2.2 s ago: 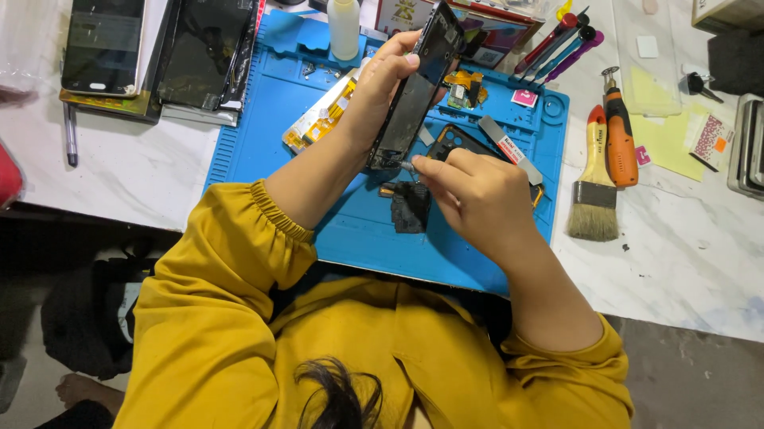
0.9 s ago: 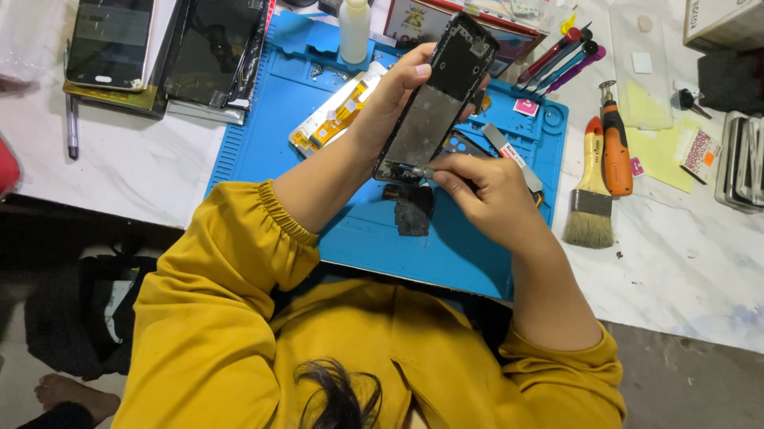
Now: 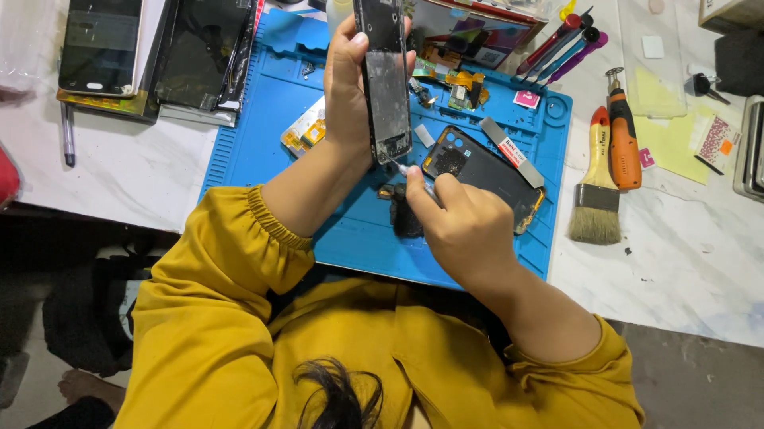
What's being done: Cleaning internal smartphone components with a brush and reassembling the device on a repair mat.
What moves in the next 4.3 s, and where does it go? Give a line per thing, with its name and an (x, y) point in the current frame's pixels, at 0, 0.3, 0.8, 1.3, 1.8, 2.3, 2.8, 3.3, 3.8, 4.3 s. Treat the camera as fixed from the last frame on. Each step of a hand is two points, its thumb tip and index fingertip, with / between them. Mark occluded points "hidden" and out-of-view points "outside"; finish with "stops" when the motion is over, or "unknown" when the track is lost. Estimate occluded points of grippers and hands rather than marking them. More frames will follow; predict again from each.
black smartphone frame: (386, 74) (395, 74) (430, 99) (439, 121) (419, 92) (385, 68) (432, 118) (436, 131) (429, 103) (425, 100)
small metal scraping tool: (405, 170) (399, 173) (409, 172) (402, 189) (411, 171) (403, 170) (414, 177) (417, 188) (412, 176) (413, 174)
left hand: (364, 43)/(379, 15) (367, 34)/(412, 10) (420, 63)/(464, 54) (444, 91)/(476, 87) (408, 56)/(447, 41) (362, 47)/outside (445, 88)/(461, 75) (457, 100)/(472, 90) (433, 71)/(466, 69) (432, 68)/(453, 49)
right hand: (432, 181)/(412, 176) (416, 185)/(404, 176) (426, 180)/(409, 174) (420, 195)/(411, 197) (435, 174)/(419, 172) (418, 182)/(412, 175) (426, 179)/(419, 171) (440, 176)/(430, 185) (442, 167)/(422, 170) (423, 167)/(421, 179)

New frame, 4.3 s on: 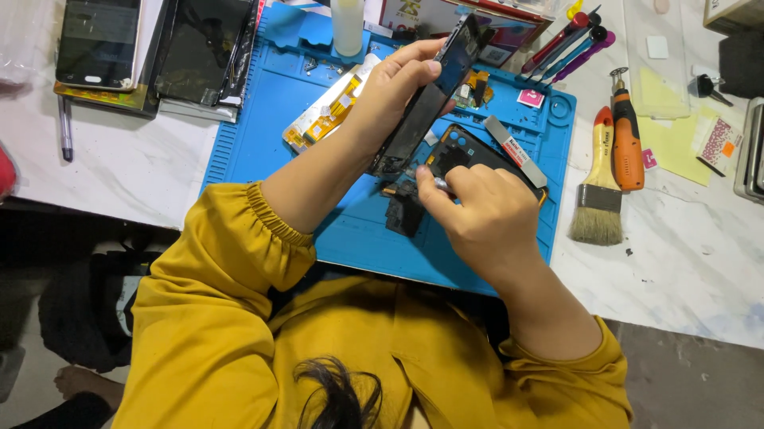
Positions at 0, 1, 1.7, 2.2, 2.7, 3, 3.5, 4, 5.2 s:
black smartphone frame: (430, 100) (435, 98) (413, 76) (399, 68) (424, 86) (431, 92) (427, 87) (400, 67) (448, 177)
small metal scraping tool: (418, 175) (414, 179) (408, 174) (411, 171) (406, 172) (408, 169) (412, 171) (402, 173) (420, 185)
left hand: (437, 68)/(459, 49) (431, 69)/(467, 58) (385, 34)/outside (381, 48)/outside (411, 52)/(456, 31) (424, 55)/(475, 46) (411, 48)/(460, 35) (389, 67)/(407, 0) (474, 139)/(485, 145)
right hand: (428, 168)/(426, 181) (426, 181)/(422, 184) (420, 177)/(414, 183) (423, 185)/(423, 179) (415, 180)/(415, 172) (426, 169)/(414, 165) (423, 176)/(420, 167) (414, 184)/(410, 188) (441, 172)/(432, 190)

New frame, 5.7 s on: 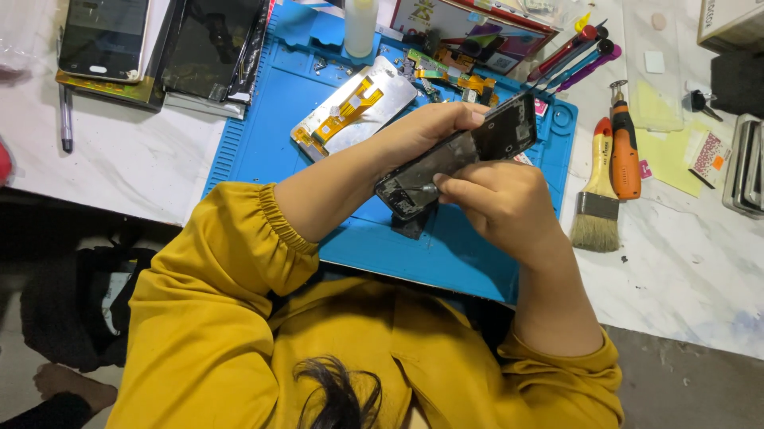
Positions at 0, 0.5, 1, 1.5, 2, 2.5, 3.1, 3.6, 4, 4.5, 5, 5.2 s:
black smartphone frame: (457, 155) (450, 121) (434, 115) (452, 149) (459, 150) (456, 138) (440, 118) (443, 140) (452, 150) (456, 165) (461, 124) (459, 122)
left hand: (481, 123)/(503, 118) (460, 82)/(490, 80) (453, 76)/(463, 64) (480, 121)/(494, 111) (486, 122)/(507, 109) (476, 105)/(503, 89) (457, 81)/(473, 65) (465, 110)/(482, 99) (475, 117)/(493, 104) (479, 135)/(504, 127) (460, 95)/(508, 94) (458, 89)/(502, 93)
right hand: (443, 180)/(441, 189) (448, 180)/(441, 175) (439, 175)/(439, 194) (442, 188)/(444, 199) (438, 185)/(444, 210) (438, 187)/(435, 187) (443, 183)/(435, 190) (458, 177)/(440, 184) (439, 178)/(440, 192) (432, 191)/(450, 207) (424, 198)/(439, 189) (426, 196)/(437, 194)

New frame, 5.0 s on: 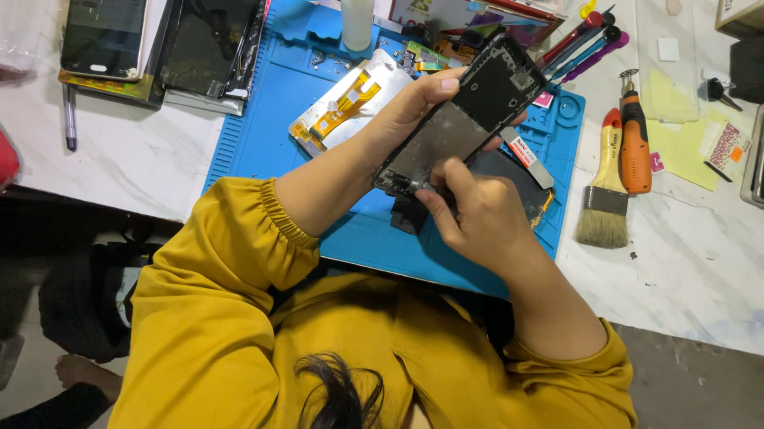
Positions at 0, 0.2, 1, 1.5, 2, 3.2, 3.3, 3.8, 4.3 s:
black smartphone frame: (460, 117) (458, 115) (460, 122) (455, 112) (455, 109) (454, 101) (454, 102) (453, 102) (446, 97)
small metal scraping tool: (419, 186) (419, 185) (428, 182) (436, 184) (433, 191) (437, 197) (437, 194) (437, 188) (423, 183)
left hand: (458, 87)/(509, 85) (455, 81)/(503, 85) (449, 73)/(512, 97) (442, 70)/(487, 75) (440, 70)/(488, 76) (437, 63)/(498, 59) (438, 64)/(496, 63) (437, 66)/(491, 57) (437, 66)/(483, 43)
right hand: (423, 193)/(440, 184) (425, 191)/(437, 189) (435, 186)/(447, 183) (443, 183)/(453, 184) (438, 189)/(450, 188) (438, 196)/(456, 197) (439, 192)/(456, 195) (440, 187)/(454, 187) (432, 185)/(435, 184)

